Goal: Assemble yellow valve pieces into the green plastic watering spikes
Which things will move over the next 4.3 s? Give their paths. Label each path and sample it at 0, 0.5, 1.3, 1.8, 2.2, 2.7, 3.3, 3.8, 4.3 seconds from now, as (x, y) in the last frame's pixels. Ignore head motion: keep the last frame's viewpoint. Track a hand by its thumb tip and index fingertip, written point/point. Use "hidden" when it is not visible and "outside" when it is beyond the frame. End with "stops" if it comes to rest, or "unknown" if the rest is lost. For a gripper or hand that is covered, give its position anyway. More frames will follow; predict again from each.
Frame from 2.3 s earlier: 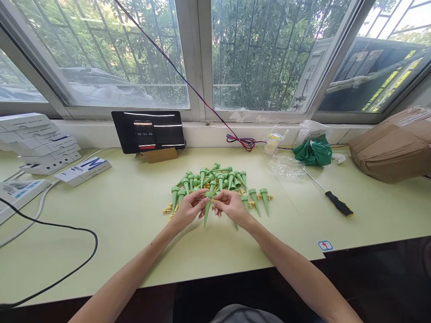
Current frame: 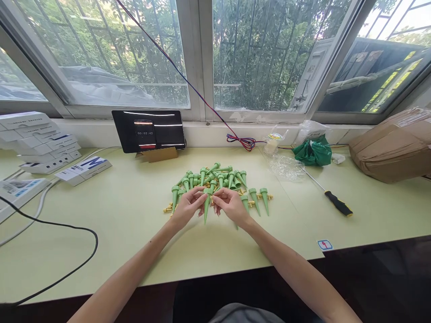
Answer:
green plastic watering spike: (207, 205) (205, 204) (196, 199) (188, 197) (188, 196) (193, 198) (195, 199) (199, 200) (201, 201)
left hand: (207, 196)/(209, 192) (206, 193)/(209, 195) (199, 191)/(205, 185) (191, 186)/(196, 179) (192, 186)/(195, 183) (195, 188)/(200, 182) (198, 190)/(202, 183) (201, 191)/(203, 185) (203, 193)/(205, 187)
right hand: (212, 197)/(215, 200) (213, 196)/(214, 200) (217, 191)/(214, 201) (226, 183)/(225, 190) (216, 185)/(213, 187) (205, 197)/(206, 197) (206, 195)/(207, 196) (219, 191)/(216, 192) (219, 194)/(216, 194)

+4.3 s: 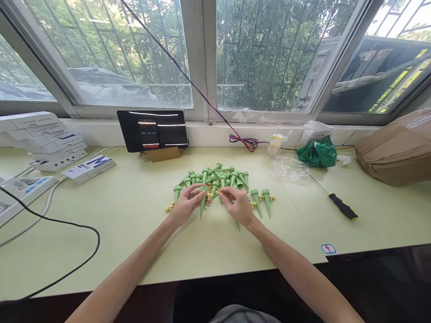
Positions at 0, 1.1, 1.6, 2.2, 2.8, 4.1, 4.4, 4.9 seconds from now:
left hand: (206, 193)/(207, 187) (208, 196)/(208, 186) (209, 198)/(209, 188) (211, 198)/(211, 189) stops
right hand: (221, 194)/(218, 195) (219, 196)/(218, 196) (218, 198)/(217, 196) (217, 198)/(217, 198) (217, 196)/(217, 200) (216, 198)/(218, 206) (216, 198)/(217, 202) (215, 200)/(217, 202)

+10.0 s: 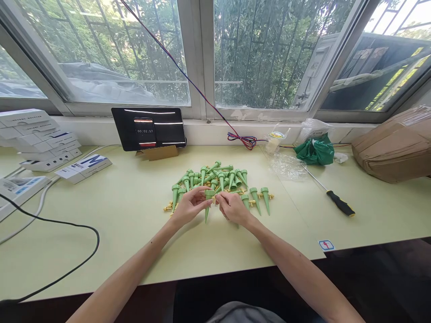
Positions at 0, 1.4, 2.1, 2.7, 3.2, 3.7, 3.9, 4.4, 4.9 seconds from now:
green plastic watering spike: (208, 205) (209, 207) (211, 211) (213, 208) (215, 212) (218, 217) stops
yellow valve piece: (215, 199) hidden hidden hidden hidden (224, 208) stops
left hand: (212, 202)/(212, 191) (211, 198)/(214, 199) (207, 193)/(209, 200) stops
right hand: (216, 195)/(218, 207) (215, 209)/(213, 202) (217, 216)/(216, 210) (219, 212)/(216, 207) (214, 212)/(213, 205) (231, 178)/(230, 179) (228, 181)/(228, 180) (227, 183)/(228, 179) (231, 185)/(228, 181)

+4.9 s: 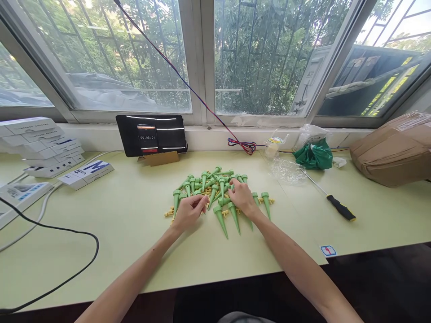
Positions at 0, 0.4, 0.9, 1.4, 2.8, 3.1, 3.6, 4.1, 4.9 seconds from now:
green plastic watering spike: hidden hidden (201, 200) (202, 201) (195, 201) (195, 201) (195, 200) (192, 201) (196, 199)
left hand: (208, 198)/(209, 206) (209, 197)/(209, 205) (202, 193)/(201, 184) (202, 193)/(204, 186) (199, 190)/(203, 187) stops
right hand: (232, 189)/(229, 185) (231, 188)/(228, 185) (211, 208)/(209, 212) (208, 207)/(208, 210) (229, 194)/(225, 193) (229, 195)/(224, 192) (228, 190)/(225, 189) (228, 186)/(226, 187) (222, 185)/(229, 184)

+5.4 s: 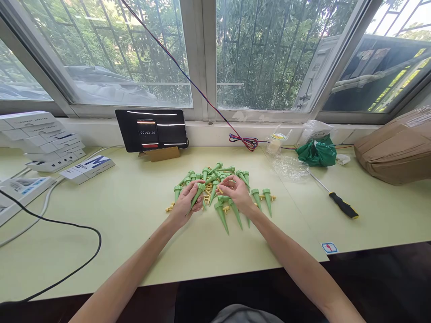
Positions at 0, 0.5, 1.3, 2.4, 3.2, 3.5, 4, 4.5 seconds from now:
green plastic watering spike: (197, 195) (199, 196) (200, 196) (201, 197) (202, 199) (203, 199) stops
yellow valve piece: (218, 188) (213, 190) stops
left hand: (199, 185)/(205, 183) (201, 186)/(206, 183) (201, 187)/(205, 185) (204, 189)/(208, 185) (205, 190)/(207, 186) stops
right hand: (220, 186)/(225, 184) (217, 190)/(222, 186) (216, 192)/(214, 189) (214, 191)/(215, 192) stops

